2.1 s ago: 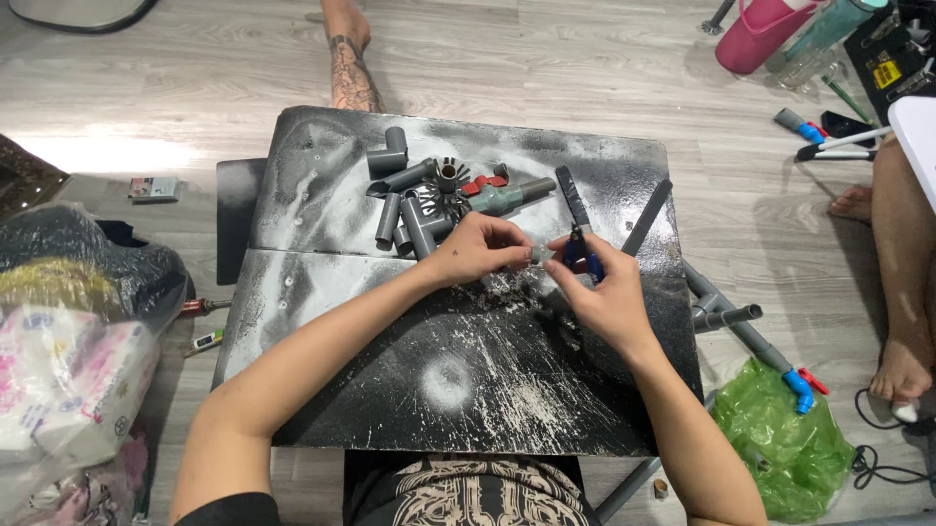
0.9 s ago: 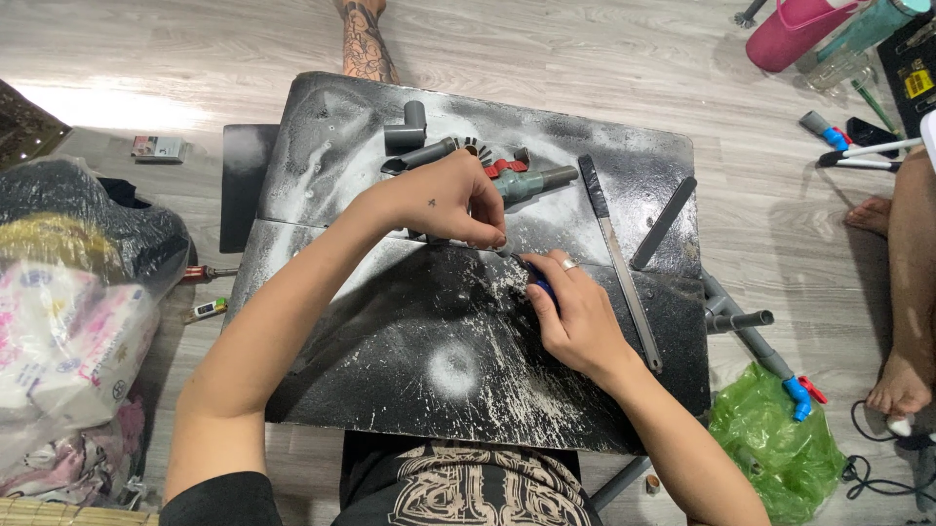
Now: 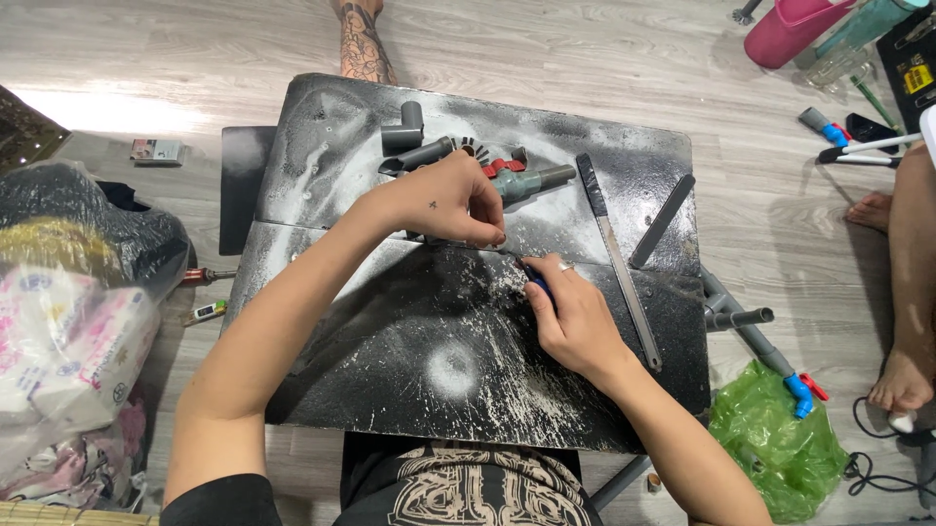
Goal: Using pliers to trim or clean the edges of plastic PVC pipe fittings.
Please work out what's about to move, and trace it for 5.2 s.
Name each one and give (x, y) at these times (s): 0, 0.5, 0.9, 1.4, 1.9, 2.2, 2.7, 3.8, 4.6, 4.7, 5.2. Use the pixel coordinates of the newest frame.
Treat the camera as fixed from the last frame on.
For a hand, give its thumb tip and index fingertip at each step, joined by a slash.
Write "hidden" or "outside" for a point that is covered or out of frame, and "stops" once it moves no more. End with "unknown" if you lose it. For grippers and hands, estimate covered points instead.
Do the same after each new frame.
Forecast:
blue-handled cutting pliers: (534, 276) (533, 274) (533, 273) (534, 273) (538, 273) (537, 273) (541, 272) (543, 276) (529, 299) stops
small gray PVC ring: (499, 245) (501, 243) (503, 244) (506, 242) (510, 242) (510, 242) (509, 237) (506, 243) (483, 265) stops
left hand: (494, 239)/(494, 237) (494, 236)/(495, 233) (497, 235)/(496, 232) (498, 236)/(500, 233) (500, 234)/(499, 232) (501, 237)/(500, 233) (499, 230)/(501, 225) (495, 235)/(496, 229) (475, 260)/(471, 258) stops
right hand: (530, 286)/(528, 263) (531, 284)/(528, 262) (531, 283)/(527, 262) (532, 282)/(528, 262) (534, 279)/(530, 264) (537, 280)/(534, 267) (537, 280)/(535, 261) (538, 279)/(535, 261) (523, 304)/(516, 282) stops

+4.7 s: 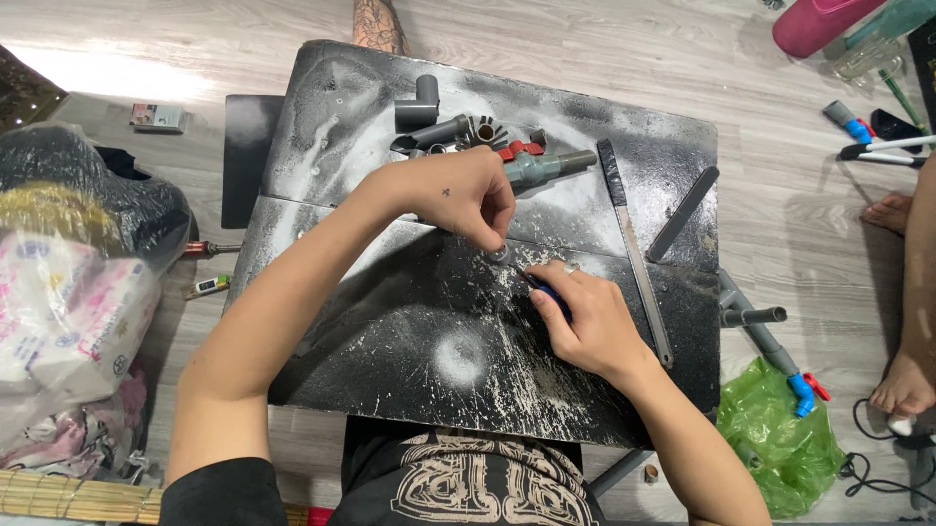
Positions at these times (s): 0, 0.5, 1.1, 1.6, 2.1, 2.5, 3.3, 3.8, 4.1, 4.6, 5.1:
blue-handled cutting pliers: (543, 289) (541, 292) (540, 292) (537, 291) (536, 290) (553, 278) (567, 272) (609, 275) (564, 276) (559, 284) (560, 284)
small gray PVC ring: (497, 253) (497, 258) (499, 260) (501, 261) (502, 261) (516, 241) (531, 230) (530, 227) (529, 227) (535, 242) (537, 243)
left hand: (489, 246)/(486, 243) (490, 250)/(487, 247) (491, 252)/(487, 248) (492, 256)/(487, 251) (493, 255)/(489, 250) (509, 235)/(507, 232) (519, 220)/(519, 217) (517, 215)/(517, 215) (516, 216)/(516, 213) (522, 234)/(517, 232) (523, 236)/(519, 232)
right hand: (536, 294)/(530, 270) (533, 297)/(526, 274) (532, 299)/(525, 274) (533, 299)/(528, 278) (532, 299)/(530, 279) (547, 285)/(544, 264) (567, 286)/(550, 260) (590, 256)/(588, 257) (562, 276)/(535, 261) (545, 287)/(537, 259) (546, 286)/(538, 261)

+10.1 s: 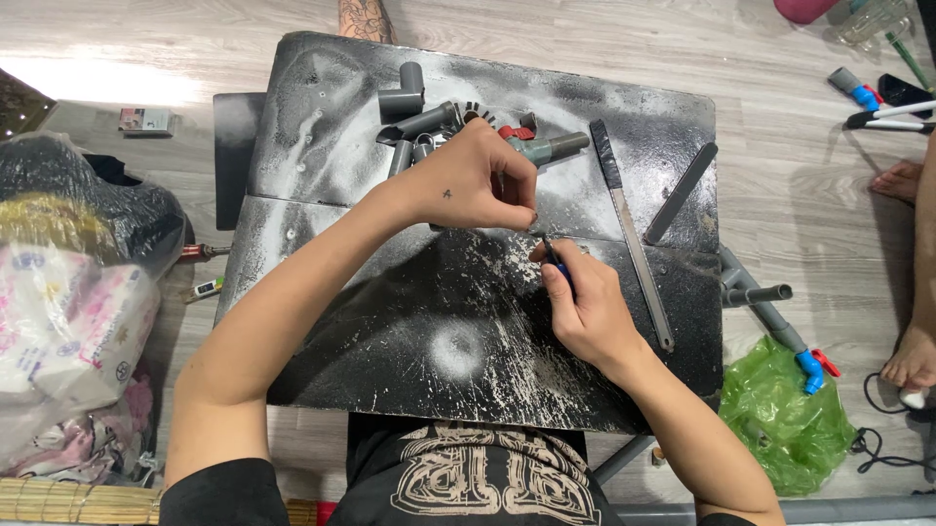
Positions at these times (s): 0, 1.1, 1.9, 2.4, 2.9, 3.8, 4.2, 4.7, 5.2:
blue-handled cutting pliers: (557, 264) (557, 258) (565, 264) (590, 238) (602, 232) (612, 219) (606, 220) stops
small gray PVC ring: (535, 229) (536, 229) (536, 226) (536, 253) (553, 242) (572, 217) (570, 214) (570, 211) (560, 222)
left hand: (523, 218)/(519, 216) (526, 218)/(520, 214) (524, 216)/(520, 214) (528, 251)/(516, 240) (542, 239)/(545, 234) (561, 229)/(574, 203) (561, 224)/(576, 199) (557, 216)/(569, 202) (559, 217)/(566, 206)
right hand: (546, 266)/(538, 254) (549, 262)/(544, 255) (549, 264)/(544, 254) (547, 254)/(560, 239) (562, 244)/(577, 226) (587, 216)/(592, 204) (585, 214)/(586, 209) (584, 213)/(583, 209) (573, 221)/(571, 217)

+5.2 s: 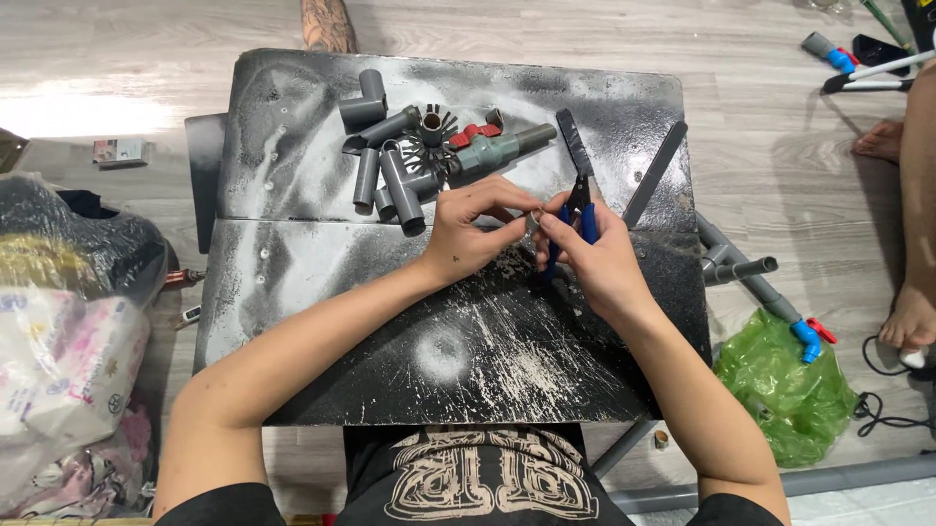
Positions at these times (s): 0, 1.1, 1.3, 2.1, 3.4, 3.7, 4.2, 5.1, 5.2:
blue-handled cutting pliers: (575, 213) (538, 250) (531, 250) (539, 245) stops
small gray PVC ring: (532, 221) (521, 187) (521, 202) stops
left hand: (530, 217)/(536, 204) (515, 197)/(514, 183) (515, 201)/(519, 188) (515, 203)/(516, 192) (515, 205)/(519, 193) stops
right hand: (545, 219)/(544, 214) (543, 248)/(510, 246) (534, 257)/(509, 252) (539, 254)/(518, 241) (540, 252)/(516, 244) (539, 252)/(517, 244) (540, 250)/(518, 246) stops

